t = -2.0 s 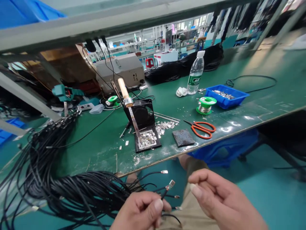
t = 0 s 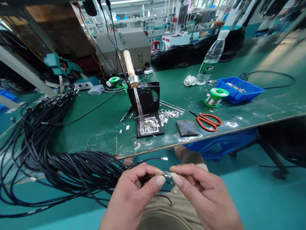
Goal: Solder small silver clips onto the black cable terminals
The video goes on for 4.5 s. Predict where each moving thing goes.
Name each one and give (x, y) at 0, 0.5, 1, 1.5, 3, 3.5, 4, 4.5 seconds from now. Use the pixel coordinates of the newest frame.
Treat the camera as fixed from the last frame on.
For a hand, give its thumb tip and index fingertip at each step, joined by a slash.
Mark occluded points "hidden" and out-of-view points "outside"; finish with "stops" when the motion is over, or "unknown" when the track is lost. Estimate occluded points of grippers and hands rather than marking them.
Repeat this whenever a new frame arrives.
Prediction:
black cable with silver terminal: (166, 175) (157, 168) (151, 153) (148, 143) (146, 137) (146, 137) (151, 151) (155, 164)
left hand: (166, 174)/(167, 181) (158, 164)/(149, 176) (151, 151)/(150, 159) (147, 141)/(147, 147) (144, 136)/(145, 141) (145, 135)/(145, 141) (151, 150)/(150, 157) (156, 162)/(155, 170)
right hand: (172, 174)/(169, 174) (164, 168)/(158, 168) (167, 154)/(166, 160) (156, 145)/(153, 146) (153, 140)/(149, 140) (153, 139)/(150, 139) (159, 147)/(154, 148) (168, 165)/(165, 174)

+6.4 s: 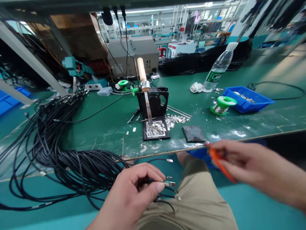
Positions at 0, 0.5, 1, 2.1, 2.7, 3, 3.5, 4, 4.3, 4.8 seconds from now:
black cable with silver terminal: (167, 184) (172, 192) (173, 194) (161, 168) (158, 154) (156, 152) (155, 144) (153, 139) (153, 138) (153, 136)
orange-handled scissors: (220, 161) (199, 198) (198, 198) hidden (223, 124) stops
left hand: (164, 181)/(164, 189) (167, 189)/(170, 202) (169, 193)/(171, 203) (165, 167)/(158, 172) (159, 153)/(155, 160) (157, 150)/(154, 156) (155, 143)/(152, 148) (153, 138)/(152, 143) (153, 137)/(151, 142) (153, 135)/(152, 139)
right hand: (210, 171)/(216, 176) (202, 192)/(200, 196) (196, 191)/(199, 195) unknown

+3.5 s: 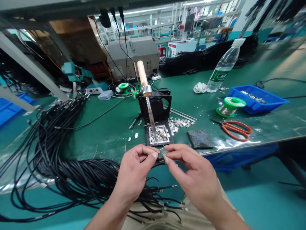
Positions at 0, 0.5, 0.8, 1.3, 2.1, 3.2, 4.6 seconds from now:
black cable with silver terminal: (159, 153) (157, 147) (157, 146) (157, 144) (157, 144) (157, 144) (165, 176)
left hand: (159, 152)/(156, 157) (157, 146)/(156, 152) (156, 145)/(155, 151) (157, 143)/(155, 148) (156, 143)/(154, 148) (156, 143)/(155, 149) (163, 181)/(163, 188)
right hand: (168, 157)/(165, 162) (165, 151)/(160, 153) (164, 149)/(159, 151) (163, 146)/(159, 149) (163, 146)/(159, 149) (164, 148)/(159, 150) (171, 165)/(171, 173)

